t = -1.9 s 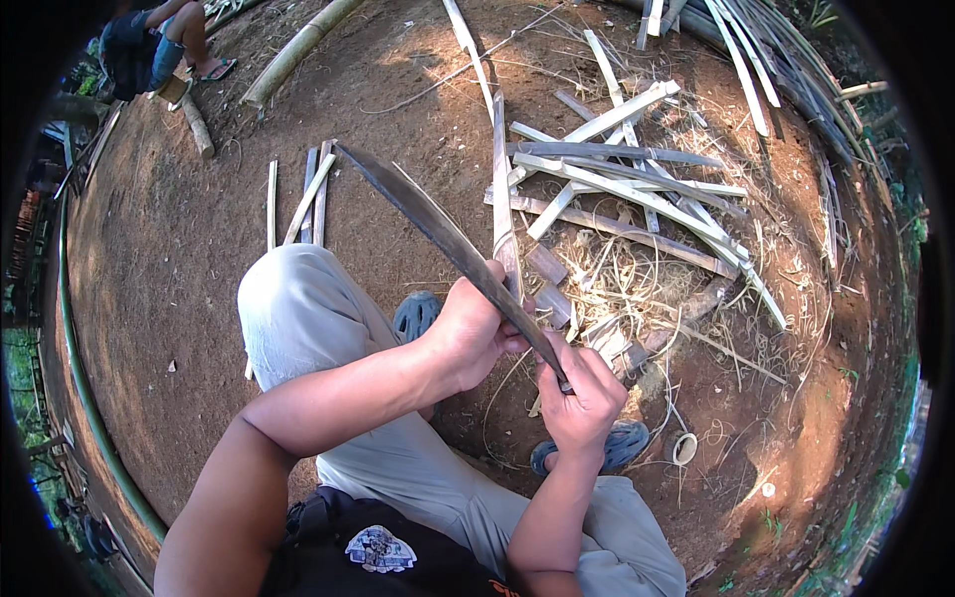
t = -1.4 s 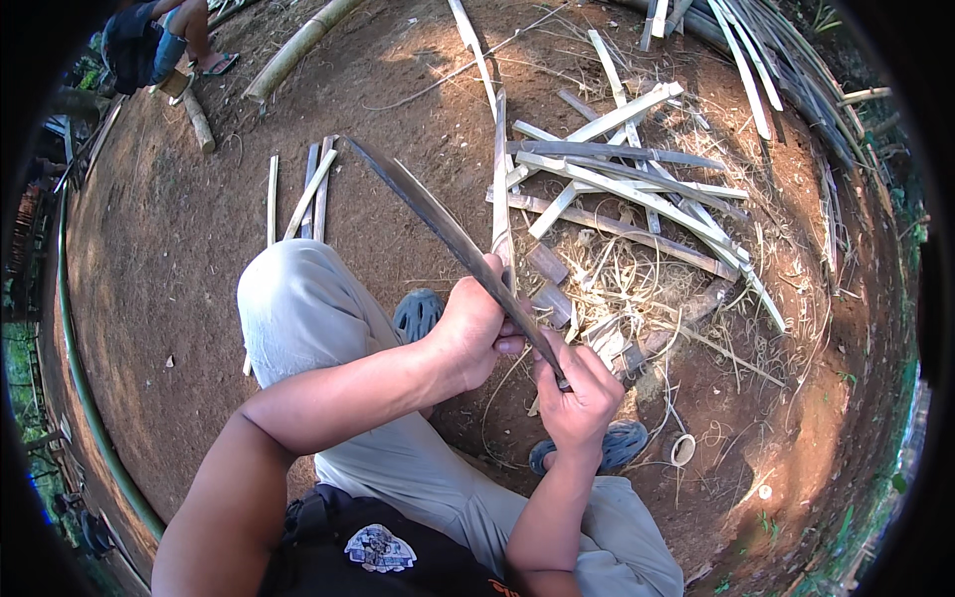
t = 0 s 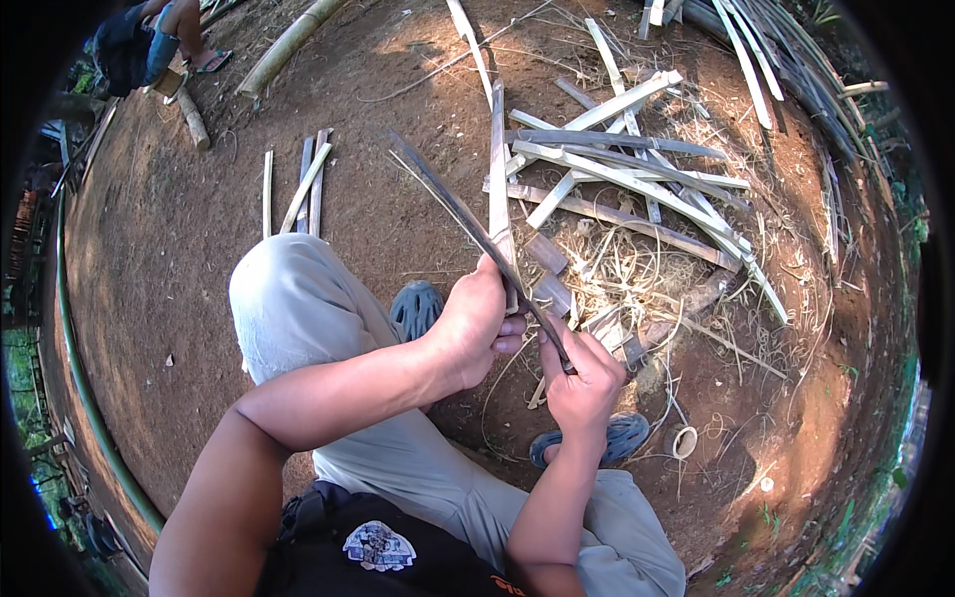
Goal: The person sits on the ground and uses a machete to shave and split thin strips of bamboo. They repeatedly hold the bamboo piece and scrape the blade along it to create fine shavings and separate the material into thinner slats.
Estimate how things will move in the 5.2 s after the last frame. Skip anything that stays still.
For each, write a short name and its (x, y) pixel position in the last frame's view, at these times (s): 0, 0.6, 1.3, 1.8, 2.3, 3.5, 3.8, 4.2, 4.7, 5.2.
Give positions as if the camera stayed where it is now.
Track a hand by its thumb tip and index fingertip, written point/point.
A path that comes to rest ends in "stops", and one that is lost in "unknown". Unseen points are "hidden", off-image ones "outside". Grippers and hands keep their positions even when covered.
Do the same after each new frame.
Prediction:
machete with wooden handle: (480, 239) (472, 239) (453, 241) (397, 349) (395, 341) (491, 214) (483, 212) (442, 270) (610, 222) (582, 264)
bamboo slat with gray-brown skin and pale inside: (498, 194) (508, 200) (464, 217) (458, 216) (461, 216) (466, 228) (462, 224) (482, 190) (675, 240) (613, 194)
left hand: (497, 252)/(517, 285) (494, 261)/(519, 305) (453, 316)/(466, 349) (460, 318)/(466, 339) (459, 314)/(471, 347) (449, 321)/(462, 351) (468, 304)/(475, 338) (475, 319)/(476, 356) (561, 410)/(537, 448) (527, 334)/(511, 346)
right hand: (546, 346)/(553, 314) (540, 341)/(549, 319) (524, 276)/(536, 285) (510, 350)/(525, 352) (505, 339)/(515, 338) (538, 272)/(547, 278) (533, 278)/(543, 285) (531, 313)/(543, 310) (694, 303)/(706, 315) (640, 335)/(647, 340)

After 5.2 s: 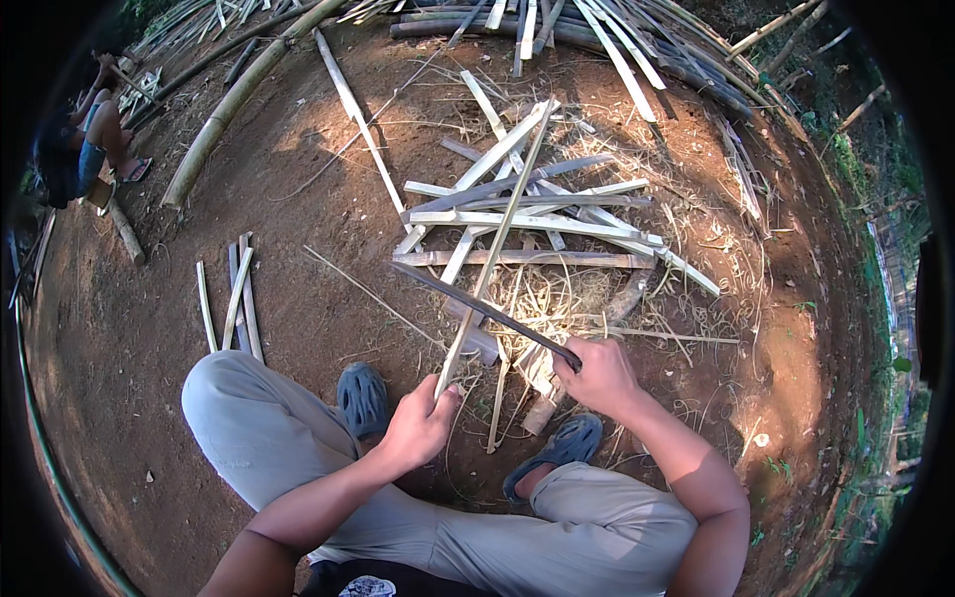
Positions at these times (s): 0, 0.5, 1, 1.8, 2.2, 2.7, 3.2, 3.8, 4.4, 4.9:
machete with wooden handle: (489, 312) (474, 330) (419, 399) (440, 368) (493, 315) (459, 359) (445, 389) (464, 343) (482, 310) (503, 301)
bamboo slat with gray-brown skin and pale inside: (500, 242) (469, 279) (492, 292) (498, 290) (490, 293) (495, 298) (496, 294) stops
left hand: (453, 389)/(444, 402) (447, 378)/(444, 373) (454, 410)/(456, 413) (444, 380)/(452, 384) (432, 376)/(442, 380) (456, 395)/(466, 405) (447, 380)/(462, 394) (453, 393)/(450, 402) (445, 390)/(438, 403) (451, 398)/(438, 407)
right hand: (560, 360)/(569, 361) (539, 377)/(556, 382) (515, 411)/(529, 400) (533, 393)/(546, 385) (548, 380)/(563, 378) (541, 390)/(555, 384) (546, 391)/(558, 388) (551, 380)/(562, 378) (547, 371)/(563, 375) (553, 371)/(566, 373)

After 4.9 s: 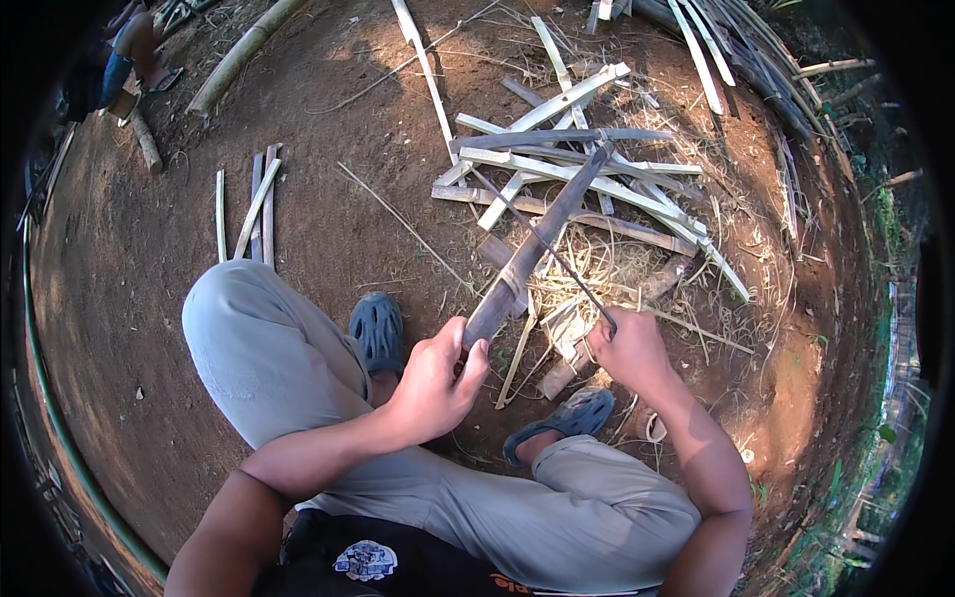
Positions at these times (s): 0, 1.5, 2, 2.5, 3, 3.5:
machete with wooden handle: (552, 254) (512, 275) (538, 250) (598, 243) (580, 257) (691, 249)
bamboo slat with gray-brown skin and pale inside: (540, 239) (524, 236) (548, 214) (548, 214) (569, 214) (580, 299)
left hand: (486, 348)/(469, 355) (465, 321)/(475, 334) (467, 333)/(475, 336) (483, 245)/(453, 261) (529, 272)/(521, 289) (397, 454)/(374, 471)
right hand: (590, 339)/(602, 343) (581, 338)/(595, 346) (574, 332)/(591, 344) (595, 312)/(600, 331) (588, 319)/(594, 331) (678, 285)/(676, 294)

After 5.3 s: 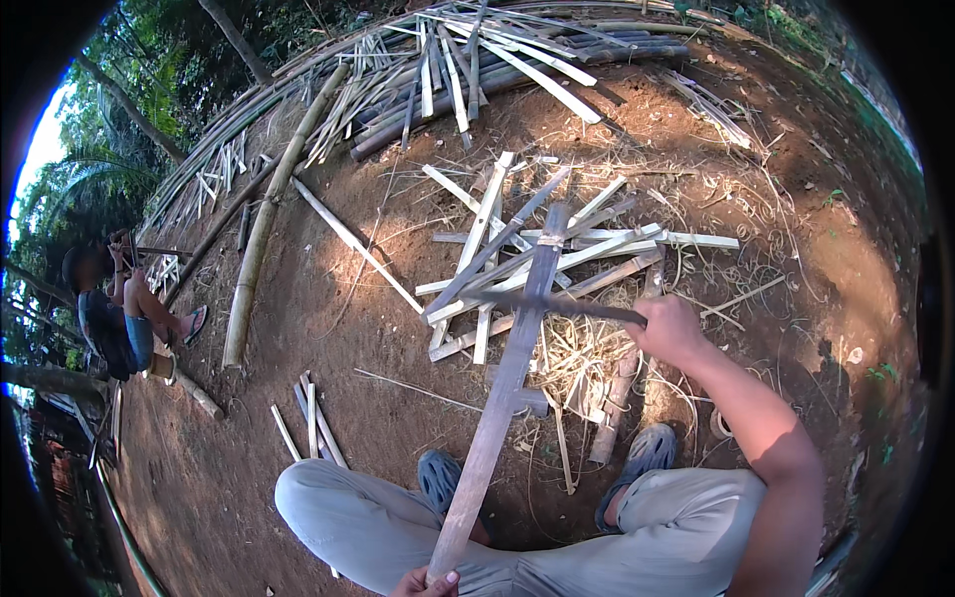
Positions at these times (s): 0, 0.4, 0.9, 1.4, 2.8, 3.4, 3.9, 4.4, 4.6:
machete with wooden handle: (560, 306) (580, 259) (544, 301) (450, 336) (484, 340) (596, 275) (625, 255) (549, 226) (529, 212)
bamboo slat with gray-brown skin and pale inside: (513, 366) (541, 323) (500, 353) (493, 263) (486, 295) (528, 366) (551, 391) (446, 262) (487, 267)
left hand: (449, 572)/(442, 595) (477, 511)/(484, 515) (502, 462)/(503, 458) (490, 389)/(481, 376) (508, 436)/(496, 438) (500, 544)/(485, 542) outside (359, 387)/(410, 447) (420, 375)/(477, 436)
right hand: (634, 323)/(643, 322) (594, 321)/(605, 332) (574, 347)/(581, 350) (564, 372)/(544, 349) (580, 328)/(584, 327) (640, 312)/(641, 311) (637, 306)/(644, 310) (539, 266)/(532, 302) (516, 269)/(511, 300)

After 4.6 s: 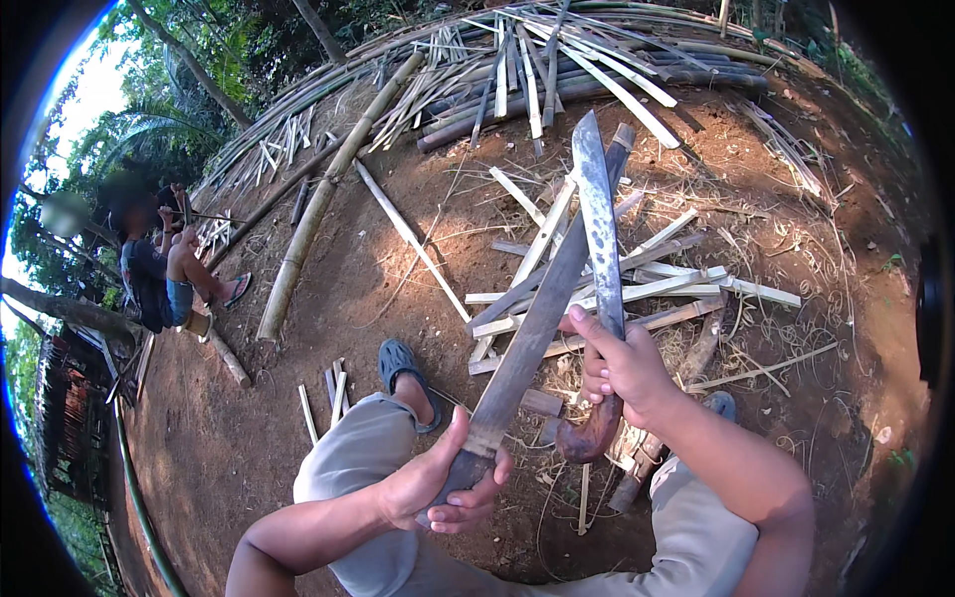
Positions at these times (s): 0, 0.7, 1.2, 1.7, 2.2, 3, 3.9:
machete with wooden handle: (601, 246) (541, 225) (407, 508) (557, 227) (439, 415) (480, 449) (507, 487)
bamboo slat with gray-brown skin and pale inside: (546, 306) (539, 295) (509, 287) (509, 311) (489, 279) (536, 351) (567, 383)
left hand: (452, 409)/(500, 484) (534, 464)/(519, 477) (503, 469)/(508, 459) (509, 502)/(484, 495) (511, 486)/(489, 493) (526, 472)/(502, 497) (555, 503)/(554, 510)
right hand: (577, 309)/(565, 340) (551, 363)/(569, 396) (525, 445)/(526, 432) (610, 313)/(620, 321) (552, 401)/(557, 394) (570, 446)/(573, 434) (581, 490)/(575, 475)

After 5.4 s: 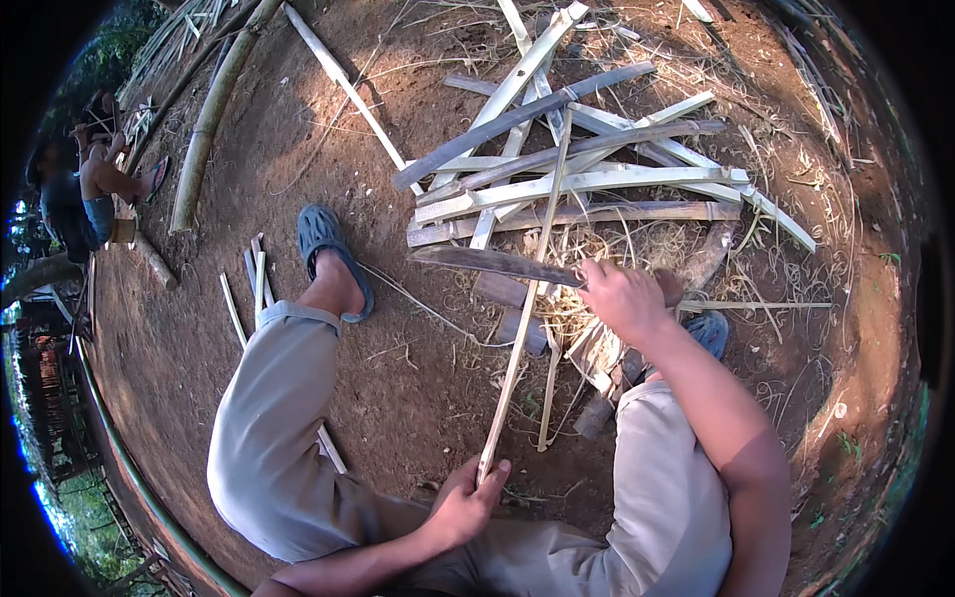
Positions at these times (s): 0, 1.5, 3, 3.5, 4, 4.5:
machete with wooden handle: (507, 266) (512, 285) hidden (732, 194) (636, 217) (584, 246)
bamboo slat with gray-brown skin and pale inside: (533, 291) (535, 279) (563, 278) (604, 268) (559, 272) (551, 320)
left hand: (503, 459)/(496, 480) (506, 443)/(498, 463) (499, 494)/(484, 485) (519, 469)/(510, 485) (509, 420)/(515, 444) (537, 429)/(537, 428)
right hand: (581, 279)/(596, 269) (591, 287)/(597, 286) (702, 214)/(699, 217) (736, 186)/(679, 193) (595, 279)/(597, 290) (556, 318)/(563, 321)

